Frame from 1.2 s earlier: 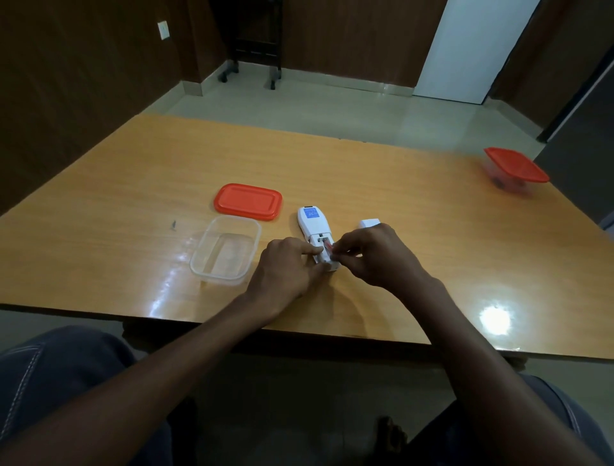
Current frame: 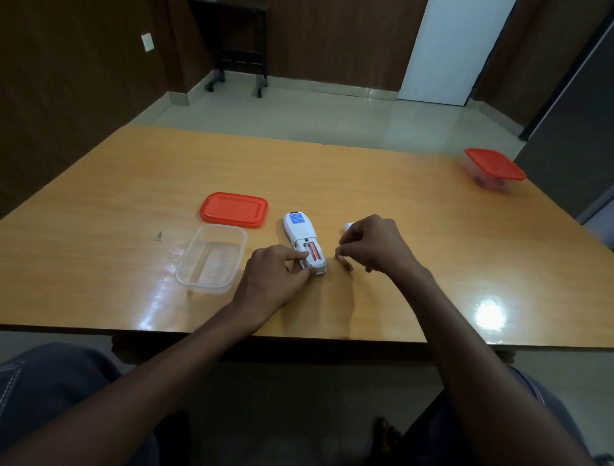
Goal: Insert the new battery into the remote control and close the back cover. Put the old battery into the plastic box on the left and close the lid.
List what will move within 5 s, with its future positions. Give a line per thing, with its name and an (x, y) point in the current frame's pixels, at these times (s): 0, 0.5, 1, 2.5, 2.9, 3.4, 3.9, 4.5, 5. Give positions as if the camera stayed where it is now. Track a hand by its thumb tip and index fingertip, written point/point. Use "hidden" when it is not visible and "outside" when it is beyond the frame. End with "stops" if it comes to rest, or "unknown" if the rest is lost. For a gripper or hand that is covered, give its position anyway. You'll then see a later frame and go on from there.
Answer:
white remote control: (305, 242) (304, 242) (304, 242) (305, 243) (302, 241) (305, 236) (322, 216) (321, 210) (317, 228)
red battery: (344, 262) (331, 237) (310, 250) (309, 252) hidden hidden hidden hidden hidden
white battery cover: (349, 227) (349, 227) hidden (346, 228) (308, 254) (320, 249) (321, 242) (318, 239) (320, 249)
left hand: (316, 267)/(305, 248) (316, 267)/(306, 244) (316, 266)/(307, 244) (296, 255)/(298, 247) (281, 253)/(288, 240) (311, 235)/(309, 233) (327, 233)/(306, 188) (320, 234)/(299, 180) (302, 230)/(308, 202)
right hand: (339, 251)/(342, 248) (334, 241)/(329, 227) (314, 240)/(318, 234) (344, 233)/(348, 223) (300, 262)/(313, 244) (300, 258)/(317, 239) (329, 243)/(342, 194) (322, 239)/(346, 187) (312, 234)/(331, 208)

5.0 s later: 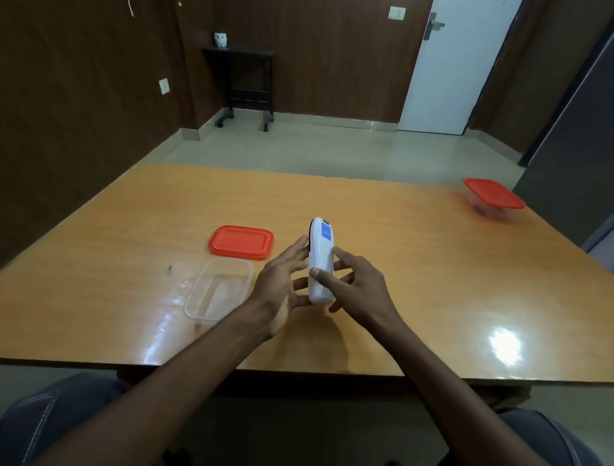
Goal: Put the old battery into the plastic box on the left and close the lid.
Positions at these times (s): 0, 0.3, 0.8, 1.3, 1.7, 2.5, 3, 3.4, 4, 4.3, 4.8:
white remote control: (321, 260) (312, 260) (300, 227) (295, 220) stops
red plastic lid: (241, 242) (241, 242) (241, 242) (241, 242) (231, 237) (208, 274) (223, 288) (235, 279) (260, 267) (253, 287) (256, 276)
clear plastic box: (220, 291) (220, 291) (220, 291) (220, 291) (220, 291) (220, 291) (226, 304) (238, 292) (263, 275) (256, 293) (259, 283)
left hand: (307, 263)/(312, 236) (312, 267)/(302, 241) (279, 220)/(290, 217) (240, 217)/(251, 213) (201, 238)/(201, 225) (201, 257)/(196, 257) (221, 282)/(207, 280) (231, 273)/(218, 260) (252, 236)/(246, 237) (245, 238)/(252, 259) (231, 241)/(254, 262)
right hand: (316, 267)/(334, 241) (313, 269)/(320, 258) (305, 227)/(309, 233) (268, 228)/(275, 217) (243, 248)/(259, 228) (255, 270)/(239, 249) (255, 265)/(257, 250) (273, 259)/(274, 239) (288, 230)/(277, 236) (271, 236)/(271, 257) (281, 231)/(276, 251)

